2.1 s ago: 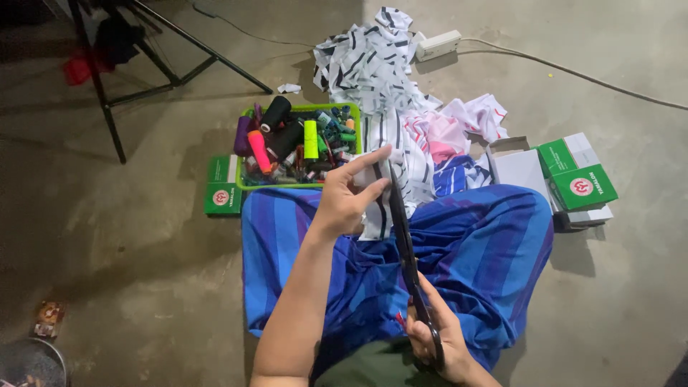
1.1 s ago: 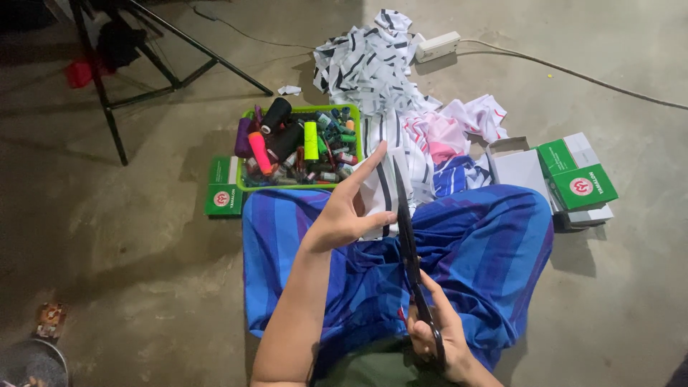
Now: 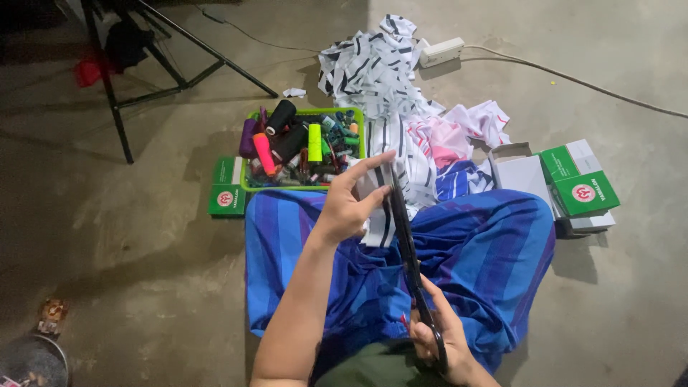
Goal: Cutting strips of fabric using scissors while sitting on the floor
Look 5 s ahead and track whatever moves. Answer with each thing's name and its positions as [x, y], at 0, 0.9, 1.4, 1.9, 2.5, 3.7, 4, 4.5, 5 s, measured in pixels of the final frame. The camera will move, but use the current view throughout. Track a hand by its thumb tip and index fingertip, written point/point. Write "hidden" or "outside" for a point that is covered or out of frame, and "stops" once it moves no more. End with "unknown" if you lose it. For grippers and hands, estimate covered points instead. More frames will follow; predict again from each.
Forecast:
white fabric piece with black stripes: [376, 191] [383, 191] [378, 191] [372, 192] [378, 191] [363, 192] [358, 193] [365, 192] [376, 188]
left hand: [387, 186]/[394, 156] [394, 218]/[387, 148] [389, 208]/[393, 152] [386, 193]/[384, 146] [398, 213]/[370, 130] [366, 179]/[371, 160] [351, 186]/[368, 156] [379, 191]/[376, 147] [393, 212]/[374, 145]

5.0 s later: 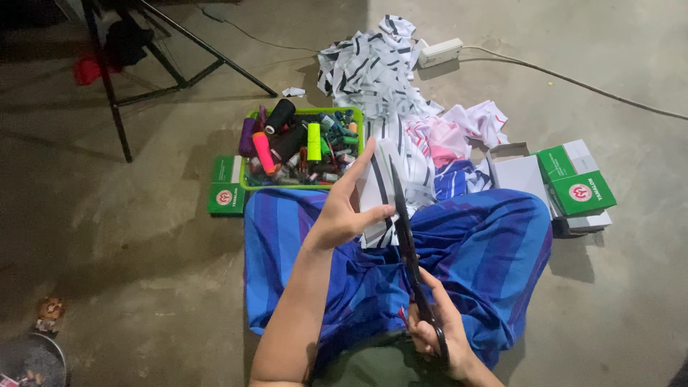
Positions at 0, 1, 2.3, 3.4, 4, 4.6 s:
left hand: [392, 209]/[373, 143] [381, 188]/[382, 153] [394, 212]/[386, 148] [389, 200]/[386, 144] [392, 211]/[383, 142] [382, 186]/[388, 146]
right hand: [419, 326]/[414, 270] [415, 326]/[413, 273] [408, 318]/[415, 269] [420, 328]/[413, 271] [415, 327]/[417, 272] [412, 324]/[415, 273]

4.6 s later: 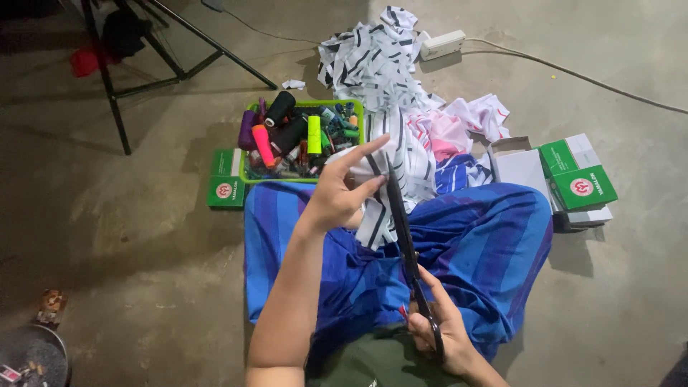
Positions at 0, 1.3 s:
left hand: [383, 180]/[389, 139] [383, 195]/[392, 147]

